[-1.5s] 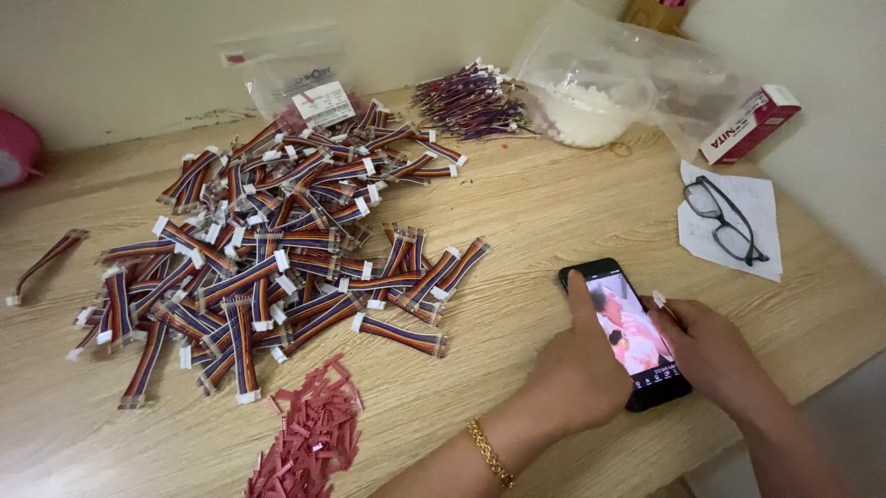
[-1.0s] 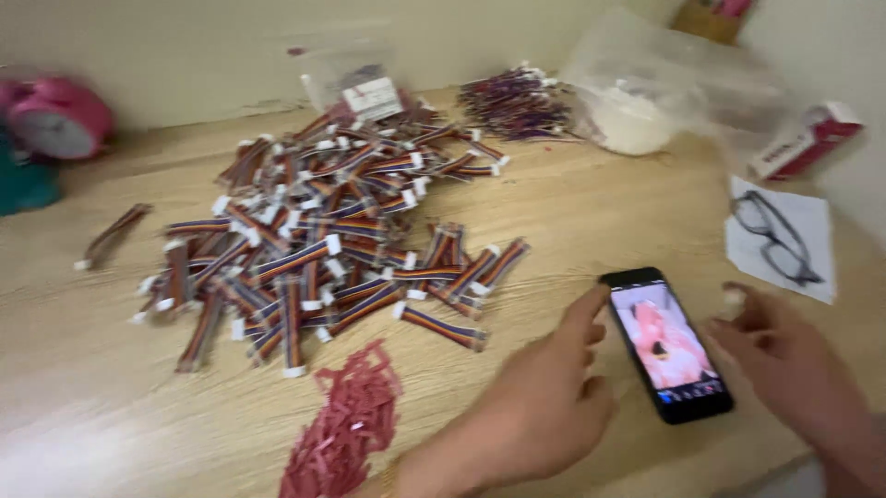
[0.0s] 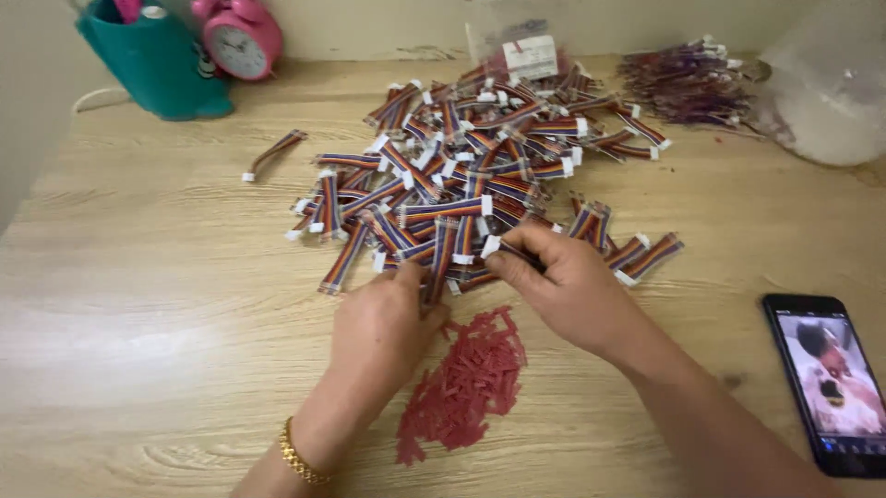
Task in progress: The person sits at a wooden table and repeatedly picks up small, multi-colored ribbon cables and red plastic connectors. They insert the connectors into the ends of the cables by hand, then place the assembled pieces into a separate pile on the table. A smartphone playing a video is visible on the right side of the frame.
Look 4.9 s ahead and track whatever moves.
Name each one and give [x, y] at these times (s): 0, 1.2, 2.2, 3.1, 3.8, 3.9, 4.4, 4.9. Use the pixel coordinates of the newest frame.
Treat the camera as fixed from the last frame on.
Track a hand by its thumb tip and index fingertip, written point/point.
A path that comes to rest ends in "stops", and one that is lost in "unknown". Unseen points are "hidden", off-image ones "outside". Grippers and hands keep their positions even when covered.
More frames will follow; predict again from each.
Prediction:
small bunch of ribbon cables: [507, 252] [505, 308] [542, 285] [528, 319] [536, 311] [538, 311] [525, 283] [513, 296]
striped ribbon cable with white plug: [440, 263] [469, 219] [487, 269] [510, 289] [509, 284] [509, 284] [494, 271] [497, 291]
left hand: [440, 316]/[418, 290] [442, 254]/[440, 241] [471, 275]/[478, 258] [480, 289]/[472, 257] [475, 290]/[472, 255] [475, 289]/[470, 256] [466, 281]/[469, 263] [487, 299]/[487, 284]
right hand: [492, 257]/[489, 259] [519, 319]/[506, 295] [531, 288]/[499, 267] [506, 315]/[502, 262] [494, 308]/[494, 261] [495, 311]/[494, 260] [517, 299]/[523, 291] [518, 304]/[539, 310]

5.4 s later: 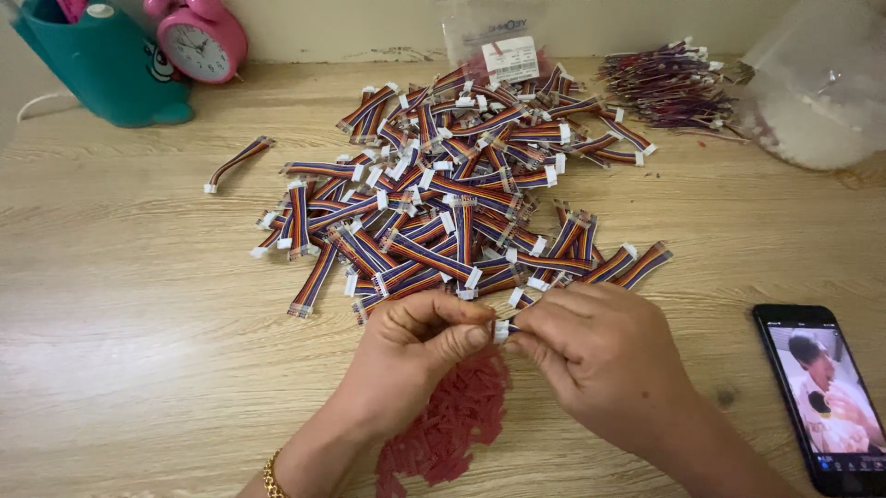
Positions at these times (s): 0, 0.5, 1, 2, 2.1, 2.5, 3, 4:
small bunch of ribbon cables: [507, 329] [501, 326] [511, 295] [506, 297] [509, 293] [585, 263] [560, 288] [552, 294]
striped ribbon cable with white plug: [491, 329] [490, 326] [190, 188] [239, 171] [243, 177] [445, 273] [486, 295] [197, 221]
left hand: [486, 335]/[487, 321] [484, 330]/[485, 320] [134, 198]/[132, 181] [218, 187]/[222, 195] [218, 186]/[225, 190] [386, 271]/[377, 254] [437, 307]/[425, 246] [165, 217]/[130, 197]
right hand: [515, 334]/[525, 337] [503, 332]/[506, 326] [509, 309]/[525, 307] [509, 312]/[519, 310] [511, 310]/[516, 302] [559, 272]/[530, 243] [513, 310]/[513, 306] [514, 302]/[504, 282]

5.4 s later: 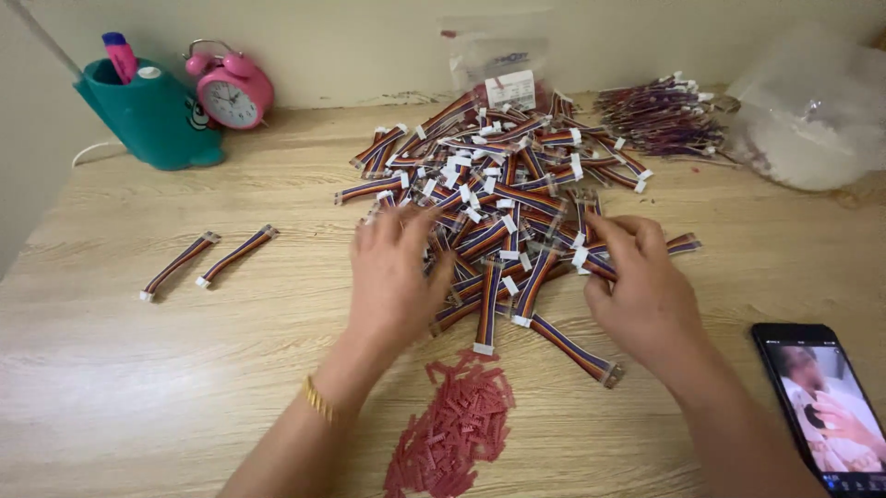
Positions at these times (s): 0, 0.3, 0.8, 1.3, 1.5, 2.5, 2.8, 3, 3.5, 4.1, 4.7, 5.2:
small bunch of ribbon cables: [592, 263] [575, 293] [515, 352] [499, 354] [508, 356] [519, 366] [531, 359] [534, 360] [537, 360] [529, 357] [507, 333] [500, 339]
striped ribbon cable with white plug: [487, 307] [492, 295] [486, 288] [466, 275] [469, 267] [506, 332] [508, 337] [508, 338] [506, 345] [510, 331] [488, 332] [486, 338]
left hand: [450, 258]/[438, 215] [500, 345]/[476, 311] [494, 320]/[479, 312] [452, 310]/[458, 302] [444, 301]/[443, 298] [476, 341]/[470, 296] [476, 344]/[469, 297] [478, 345]/[470, 300] [477, 351]/[482, 301] [472, 342]/[475, 298] [476, 341]/[483, 321] [487, 348]/[494, 326]
right hand: [595, 285]/[588, 219] [559, 301]/[547, 275] [523, 374]/[523, 364] [505, 378]/[508, 347] [507, 372]/[508, 350] [529, 351]/[497, 308] [531, 361]/[498, 298] [511, 356]/[499, 300] [515, 362]/[493, 312] [518, 365]/[490, 303] [504, 343]/[527, 339] [499, 339]/[516, 342]

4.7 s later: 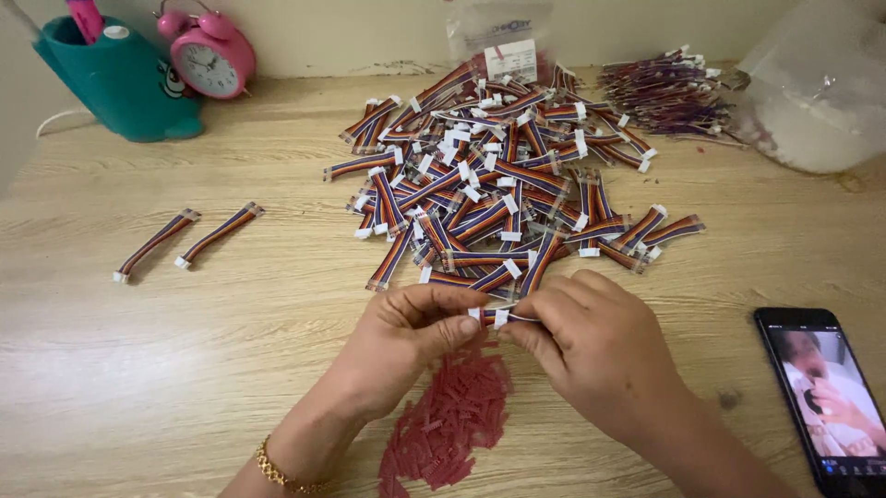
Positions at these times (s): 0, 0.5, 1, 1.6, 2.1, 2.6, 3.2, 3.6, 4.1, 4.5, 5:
small bunch of ribbon cables: [508, 318] [502, 325] [500, 328] [504, 318] [502, 327] [505, 307] [509, 330] [512, 339] [516, 341] [525, 336] [534, 334]
striped ribbon cable with white plug: [487, 317] [486, 324] [485, 326] [483, 317] [491, 325] [491, 288] [481, 306] [479, 309] stops
left hand: [475, 326]/[482, 306] [487, 334]/[494, 312] [491, 335]/[496, 315] [477, 323]/[487, 302] [486, 333]/[492, 314] [463, 293]/[472, 274] [465, 304]/[474, 286] [469, 308]/[476, 292] [471, 310]/[478, 294] [471, 310]/[476, 292] [477, 320]/[480, 304]
right hand: [504, 329]/[528, 325] [501, 325]/[518, 328] [500, 330]/[520, 334] [503, 325]/[519, 324] [498, 335]/[513, 333] [484, 333]/[502, 305] [507, 339]/[485, 293] [518, 340]/[483, 301] [534, 337]/[485, 304] [541, 340]/[484, 297] [497, 332]/[488, 310]

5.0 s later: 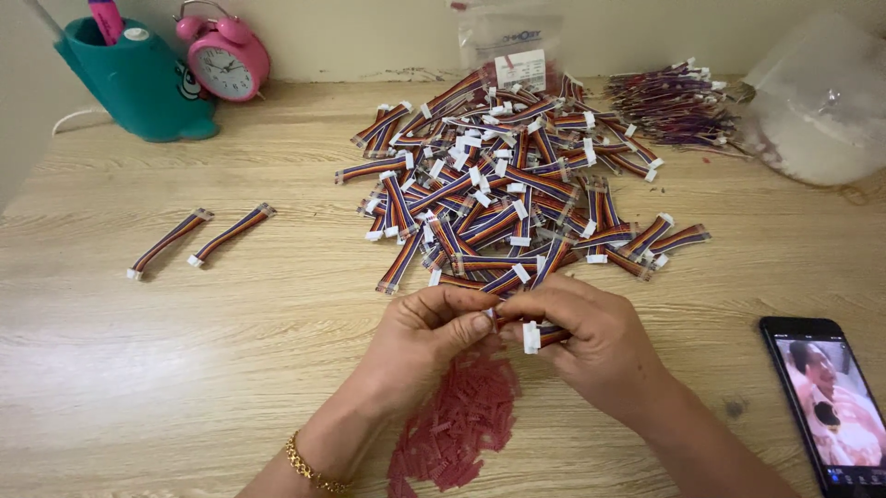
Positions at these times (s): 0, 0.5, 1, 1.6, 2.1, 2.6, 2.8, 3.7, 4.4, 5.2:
small bunch of ribbon cables: [544, 336] [540, 341] [536, 333] [541, 322] [554, 309] [522, 362] [528, 354] [522, 373] [533, 364] [550, 345]
striped ribbon cable with white plug: [491, 315] [490, 316] [503, 328] [502, 301] [505, 304] [500, 316] [500, 312] [503, 317] [493, 309] [519, 319]
right hand: [507, 333]/[498, 311] [507, 336]/[498, 315] [509, 341]/[509, 325] [505, 321]/[514, 316] [529, 309]/[530, 305] [502, 340]/[509, 316] [502, 338]/[507, 318] [512, 374]/[502, 332] [494, 349]/[502, 331] [508, 339]/[507, 304]

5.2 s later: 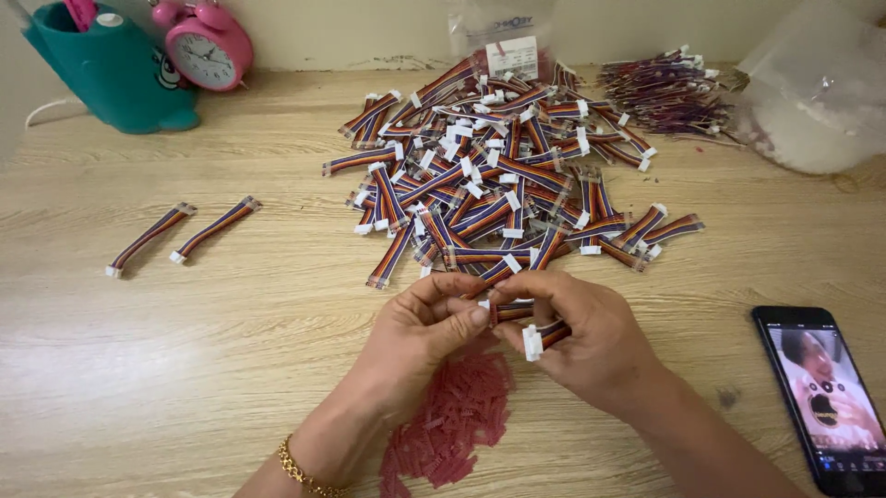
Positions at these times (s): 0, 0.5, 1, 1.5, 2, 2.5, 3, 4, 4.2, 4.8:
left hand: [482, 314]/[480, 288] [482, 315]/[481, 290] [477, 312]/[477, 290] [485, 318]/[474, 296] [483, 317]/[472, 301] [488, 319]/[478, 307] [485, 315]/[474, 302] [480, 312]/[478, 291] stops
right hand: [502, 332]/[500, 297] [499, 330]/[500, 278] [495, 328]/[506, 265] [554, 346]/[507, 261] [504, 329]/[515, 245] [537, 343]/[505, 261] [500, 331]/[510, 251] [502, 330]/[496, 270] [513, 328]/[494, 273] [496, 330]/[496, 268]

